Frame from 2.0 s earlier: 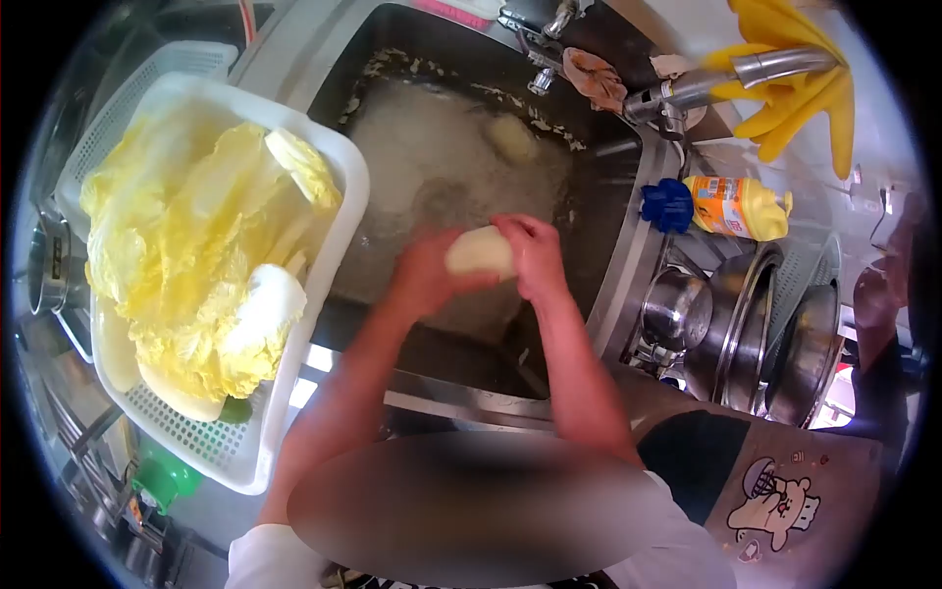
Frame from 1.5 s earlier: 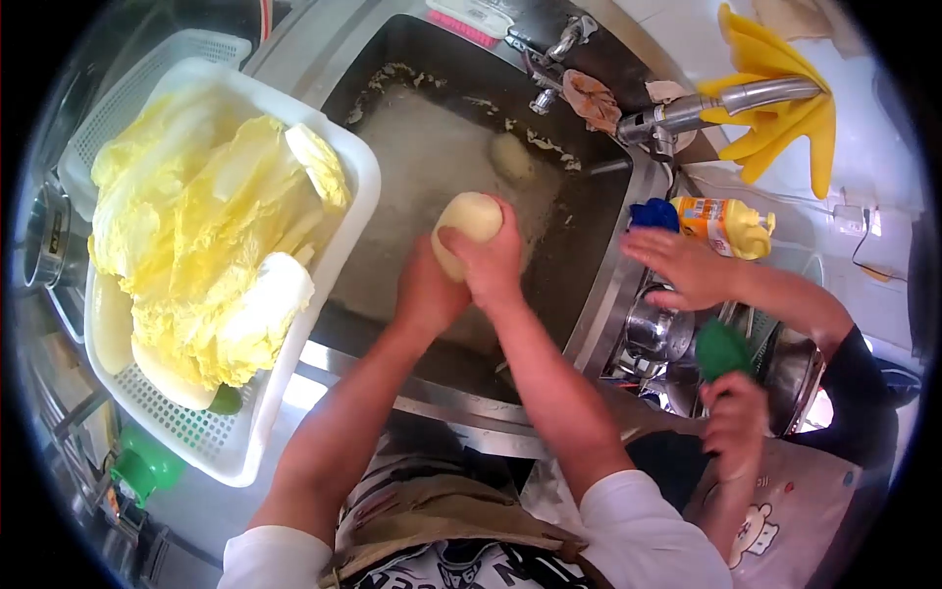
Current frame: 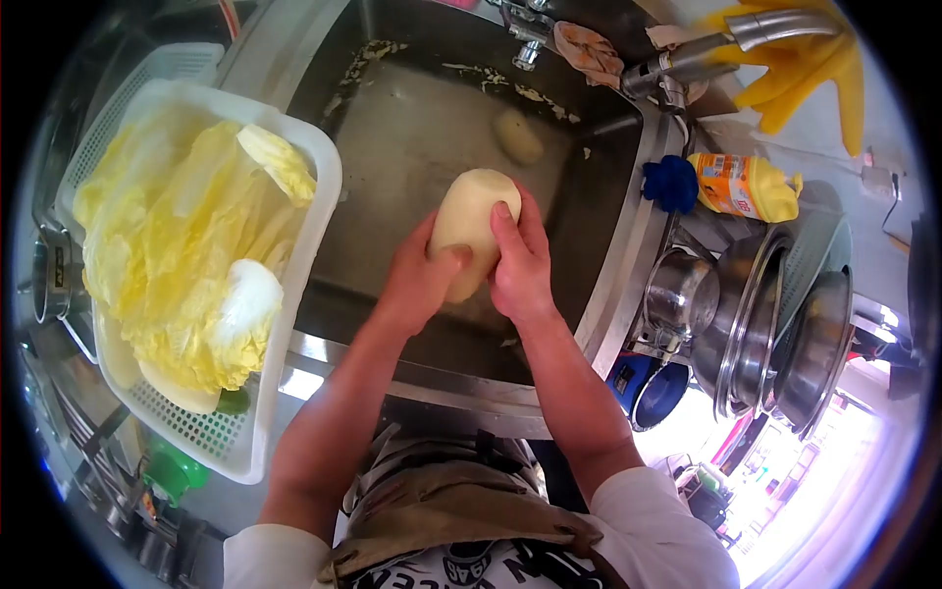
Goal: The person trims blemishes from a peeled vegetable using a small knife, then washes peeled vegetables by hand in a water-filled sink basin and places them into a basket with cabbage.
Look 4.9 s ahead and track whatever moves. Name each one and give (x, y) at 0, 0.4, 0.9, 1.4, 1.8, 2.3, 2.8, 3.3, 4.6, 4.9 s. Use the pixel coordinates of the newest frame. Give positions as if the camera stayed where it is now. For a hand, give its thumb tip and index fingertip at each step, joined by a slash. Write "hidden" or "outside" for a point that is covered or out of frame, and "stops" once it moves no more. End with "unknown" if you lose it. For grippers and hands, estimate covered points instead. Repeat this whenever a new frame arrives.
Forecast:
large peeled potato: (473, 230) (476, 234) (463, 256) (450, 235) (458, 232) (499, 216) (518, 237) (516, 248) (499, 263) (495, 262)
left hand: (462, 262)/(459, 214) (473, 253)/(468, 217) (455, 236)/(462, 246) (427, 233)/(439, 240) (439, 231)/(447, 226) (415, 254)/(417, 250) (426, 261)/(429, 267) (488, 268)/(472, 227) (491, 285)/(487, 243) (488, 283)/(484, 243)
right hand: (500, 206)/(495, 180) (504, 205)/(493, 192) (469, 224)/(464, 226) (471, 224)/(482, 216) (449, 241)/(484, 197) (545, 189)/(528, 183) (554, 214)/(543, 180) (540, 214)/(525, 180) (501, 243)/(495, 210) (495, 244)/(491, 212)

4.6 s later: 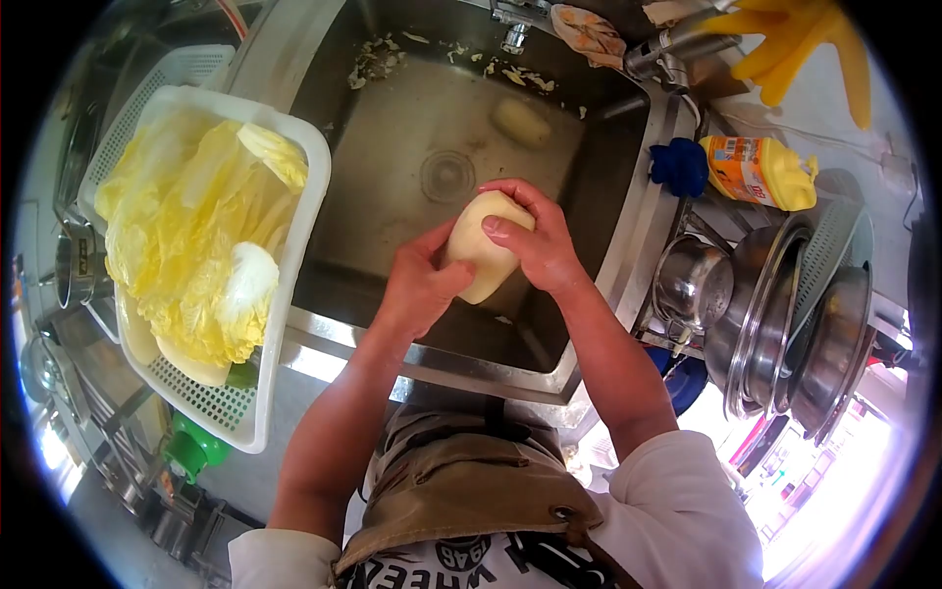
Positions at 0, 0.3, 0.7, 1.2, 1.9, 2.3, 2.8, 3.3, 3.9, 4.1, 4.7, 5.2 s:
large peeled potato: (486, 244) (484, 245) (484, 247) (482, 242) (480, 197) (436, 191) (470, 282) (245, 380) stops
smaller peeled potato: (521, 122) (521, 122) (521, 122) (521, 122) (521, 122) (521, 122) (502, 166) (483, 213) (443, 236) (427, 232) stops
left hand: (476, 266)/(477, 225) (473, 264)/(475, 225) (470, 269)/(474, 226) (454, 261)/(453, 231) (474, 255)/(470, 210) (437, 235)/(403, 193) (438, 318)/(382, 258) (239, 420)/(205, 386) (223, 411)/(200, 401) (264, 424)/(257, 418) (419, 214)/(450, 199) (444, 225)/(436, 208)
right hand: (484, 225)/(480, 193) (480, 226)/(478, 195) (481, 226)/(477, 197) (487, 214)/(484, 199) (471, 193)/(498, 167) (516, 145)/(513, 133) (515, 173)/(514, 154) (482, 224)/(498, 197) (451, 257)/(452, 218) (454, 219)/(424, 216) (448, 259)/(455, 214) (471, 240)/(470, 226)

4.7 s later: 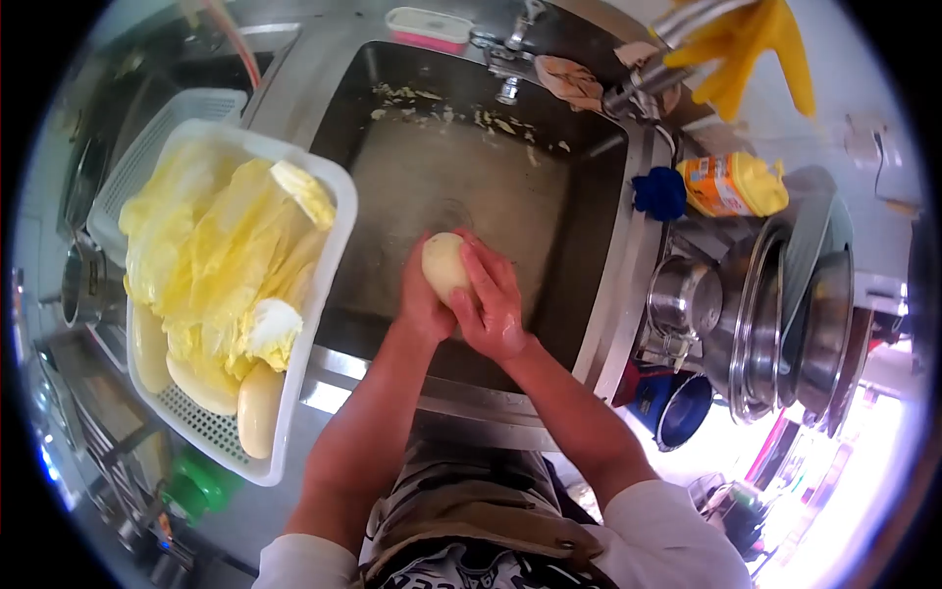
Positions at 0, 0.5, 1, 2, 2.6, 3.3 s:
smaller peeled potato: (446, 267) (440, 274) (468, 266) (486, 246) (576, 206) (526, 321)
left hand: (433, 249)/(459, 236) (450, 265)/(441, 250) (468, 290)/(463, 244) (430, 290)/(433, 293) (417, 303)/(418, 312) (464, 382)/(462, 372)
right hand: (462, 287)/(467, 246) (475, 280)/(473, 267) (474, 281)/(476, 276) (484, 265)/(519, 185) (566, 227)/(640, 138) (500, 326)/(524, 279)

